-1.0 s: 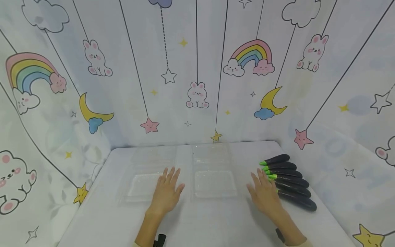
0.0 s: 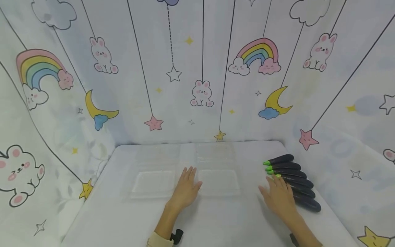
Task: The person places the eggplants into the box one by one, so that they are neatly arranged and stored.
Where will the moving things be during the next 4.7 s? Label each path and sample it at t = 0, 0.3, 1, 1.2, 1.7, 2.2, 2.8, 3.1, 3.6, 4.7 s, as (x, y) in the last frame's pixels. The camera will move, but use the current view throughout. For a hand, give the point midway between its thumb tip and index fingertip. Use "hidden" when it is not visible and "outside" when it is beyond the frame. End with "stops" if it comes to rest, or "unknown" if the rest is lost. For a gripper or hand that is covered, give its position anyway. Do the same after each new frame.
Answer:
dark purple eggplant with green stem: (301, 202) (301, 202) (301, 202) (301, 202) (298, 200) (297, 201) (292, 195) (290, 191) (284, 187) (266, 177)
right hand: (266, 182) (271, 186) (282, 190) (284, 190) (289, 193) (290, 197) (285, 194) (281, 189) (276, 185) (258, 175)

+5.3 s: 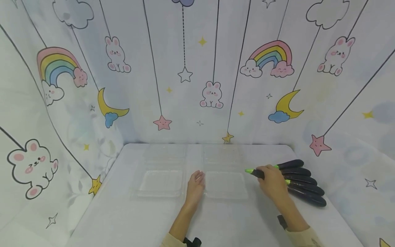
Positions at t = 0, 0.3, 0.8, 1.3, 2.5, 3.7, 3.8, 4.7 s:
dark purple eggplant with green stem: (269, 178) (262, 174) (255, 173) (248, 171) (235, 169) (229, 172) stops
right hand: (261, 175) (255, 172) (248, 171) (242, 169) (228, 168) (224, 171) stops

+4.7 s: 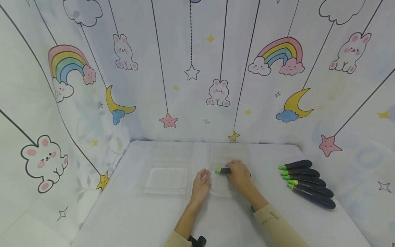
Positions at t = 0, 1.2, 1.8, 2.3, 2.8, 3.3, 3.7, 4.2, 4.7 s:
right hand: (230, 171) (237, 171) (246, 171) (257, 173) (270, 176) (281, 180) (287, 184) (298, 188) (302, 190)

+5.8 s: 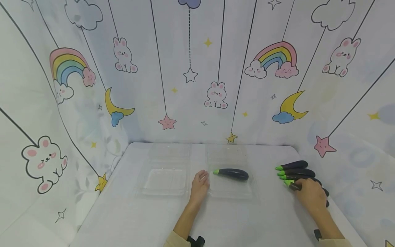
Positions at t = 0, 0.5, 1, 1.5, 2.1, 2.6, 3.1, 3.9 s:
dark purple eggplant with green stem: (308, 193) (303, 188) (297, 183) (289, 180) (277, 180) (271, 180) (264, 180) (253, 179)
right hand: (299, 188) (295, 183) (288, 179) (279, 177) (267, 176) (261, 177) (256, 178) (247, 178)

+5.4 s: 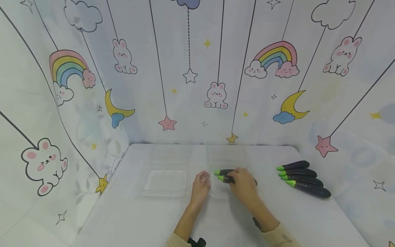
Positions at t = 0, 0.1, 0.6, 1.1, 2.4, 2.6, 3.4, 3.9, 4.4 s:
right hand: (231, 181) (230, 182) (229, 183) (229, 184) (232, 180) (234, 179) (240, 176) (246, 175) (252, 175)

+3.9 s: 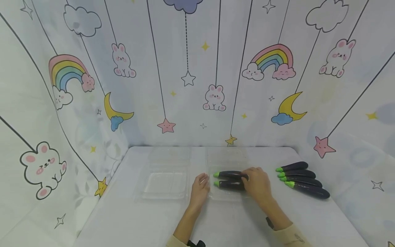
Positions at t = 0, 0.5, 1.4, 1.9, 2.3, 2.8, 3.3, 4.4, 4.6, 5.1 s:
dark purple eggplant with green stem: (309, 189) (309, 189) (309, 189) (309, 189) (309, 189) (309, 189) (309, 189) (308, 190) (305, 187) (301, 183)
right hand: (245, 176) (251, 176) (266, 178) (279, 180) (287, 183) (295, 185) (301, 188) (300, 187) (298, 184) (294, 181)

